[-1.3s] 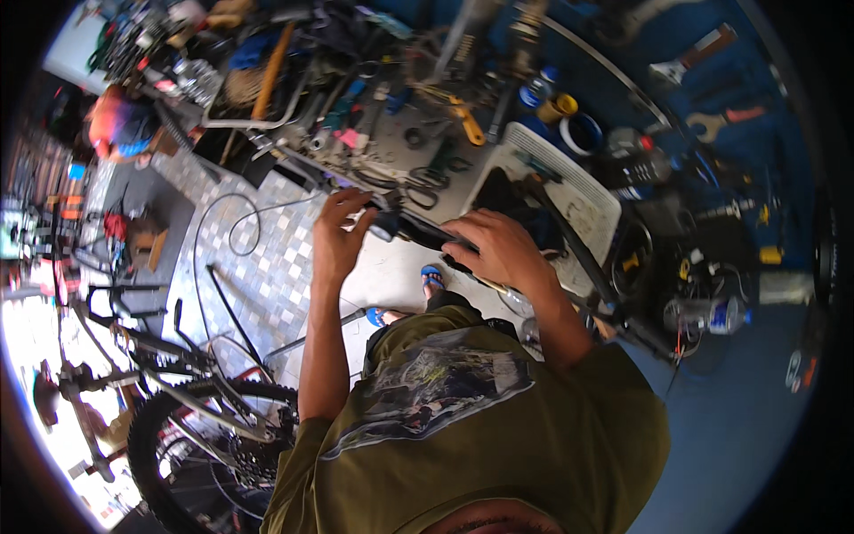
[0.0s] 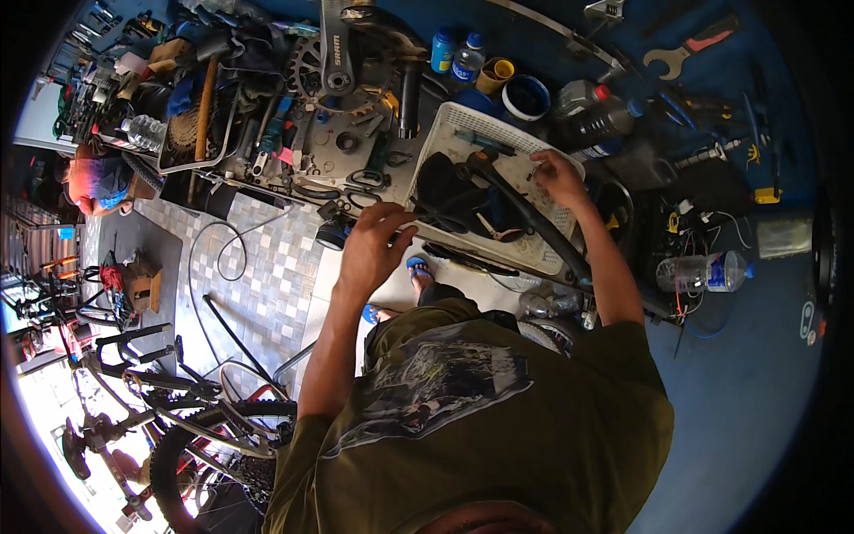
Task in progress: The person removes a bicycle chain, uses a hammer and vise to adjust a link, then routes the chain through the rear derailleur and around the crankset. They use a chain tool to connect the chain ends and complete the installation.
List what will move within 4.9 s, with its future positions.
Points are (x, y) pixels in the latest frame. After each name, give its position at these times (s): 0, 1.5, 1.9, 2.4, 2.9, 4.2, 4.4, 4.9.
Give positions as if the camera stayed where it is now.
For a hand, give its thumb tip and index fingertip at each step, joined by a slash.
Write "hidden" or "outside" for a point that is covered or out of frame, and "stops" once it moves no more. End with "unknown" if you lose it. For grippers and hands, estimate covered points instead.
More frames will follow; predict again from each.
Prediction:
silver quick link half: hidden hidden hidden (463, 182) (465, 178) (486, 173) (485, 175) (511, 160)
left hand: (412, 230)/(413, 215) (460, 189)/(460, 171) (459, 194)/(451, 173) (461, 194)/(455, 169) (462, 188)/(467, 189) (453, 169)/(460, 174) (465, 172)/(471, 175) (466, 170)/(469, 172)
right hand: (538, 174)/(534, 166) (479, 192)/(484, 178) (472, 196)/(477, 186) (475, 198)/(477, 186) (478, 192)/(476, 178) (491, 182)/(494, 173) (489, 184)/(493, 174) (524, 160)/(515, 164)

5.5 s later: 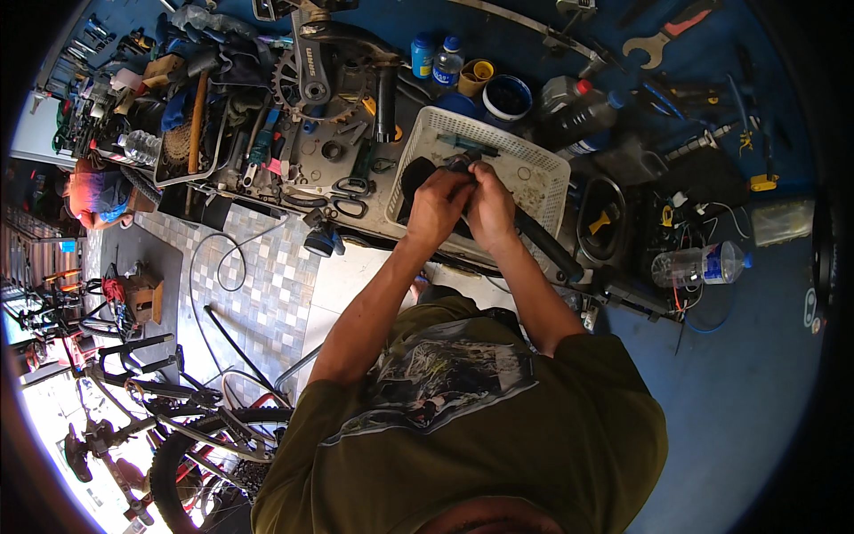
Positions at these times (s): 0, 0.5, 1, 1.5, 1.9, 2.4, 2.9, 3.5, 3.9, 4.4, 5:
silver quick link half: hidden hidden (459, 175) (458, 175) (466, 180) (465, 181) (467, 169) (318, 233) (174, 281) (188, 342) (204, 390)
left hand: (469, 192)/(466, 178) (469, 185)/(461, 172) (449, 172)/(453, 173) (456, 193)/(458, 182) (444, 181)/(450, 174) (456, 178)/(459, 186) (432, 171)/(429, 169) (309, 239)/(319, 238) (174, 291)/(185, 284) (187, 369)/(189, 366) (297, 348)/(306, 347)
right hand: (481, 170)/(470, 163) (477, 174)/(465, 164) (464, 184)/(467, 175) (464, 181)/(470, 177) (467, 189)/(474, 182) (466, 193)/(472, 183) (470, 178)/(473, 167) (324, 236)/(316, 225) (175, 281)/(173, 276) (166, 394)/(172, 396) (201, 389)/(203, 387)

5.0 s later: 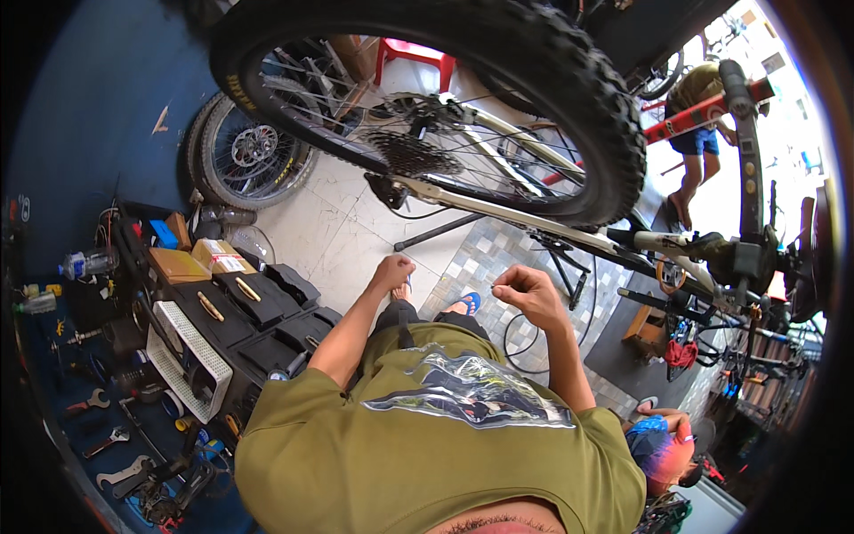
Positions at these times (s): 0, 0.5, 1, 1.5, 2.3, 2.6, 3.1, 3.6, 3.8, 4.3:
bicycle chain: (460, 188) (460, 188) (408, 195) (415, 198) (407, 204) (412, 207) (415, 208) (413, 191) (407, 189) (398, 191)
silver quick link half: (494, 284) hidden hidden hidden (431, 251) (437, 251) (442, 253) (434, 235) (427, 230) (434, 251)
left hand: (415, 266)/(411, 261) (418, 212)/(407, 185) (426, 200)/(425, 194) (425, 208)/(427, 202) (434, 218)/(438, 217) (440, 220)/(443, 219) (447, 232)/(449, 226) (431, 216)/(431, 205) (422, 215)/(413, 198) (456, 253)/(460, 248)
right hand: (495, 290)/(497, 288) (469, 286)/(476, 283) (463, 243)/(468, 241) (447, 225)/(449, 222) (443, 236)/(446, 233) (448, 232)/(452, 230) (453, 236)/(457, 233) (491, 230)/(473, 225) (490, 232)/(470, 224) (485, 238)/(464, 227)

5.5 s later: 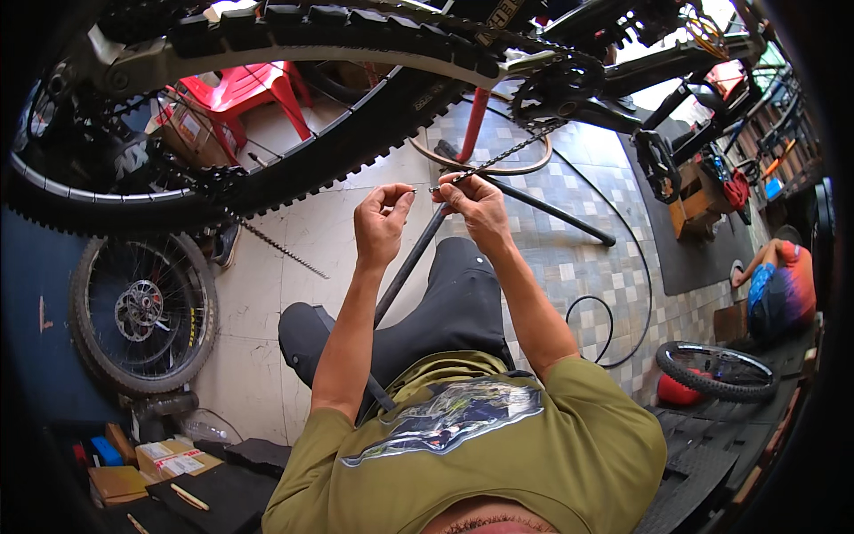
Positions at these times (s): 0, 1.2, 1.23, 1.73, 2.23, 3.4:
bicycle chain: (500, 156) (495, 157) (495, 157) (518, 145) (517, 157) (291, 252)
silver quick link half: (326, 276) (326, 276) (326, 276) (326, 276) (326, 276) (381, 232)
silver quick link half: (414, 191) (431, 200) (431, 200) (432, 193) hidden (424, 200)
left hand: (410, 194)/(409, 192) (426, 201)/(427, 199) (427, 202)/(427, 200) (424, 197)/(423, 195) (427, 226)/(417, 212) (381, 218)/(379, 207)
right hand: (444, 186)/(440, 182) (441, 193)/(439, 189) (441, 193)/(440, 189) (450, 195)/(447, 178) (462, 202)/(447, 198) (447, 200)/(435, 195)

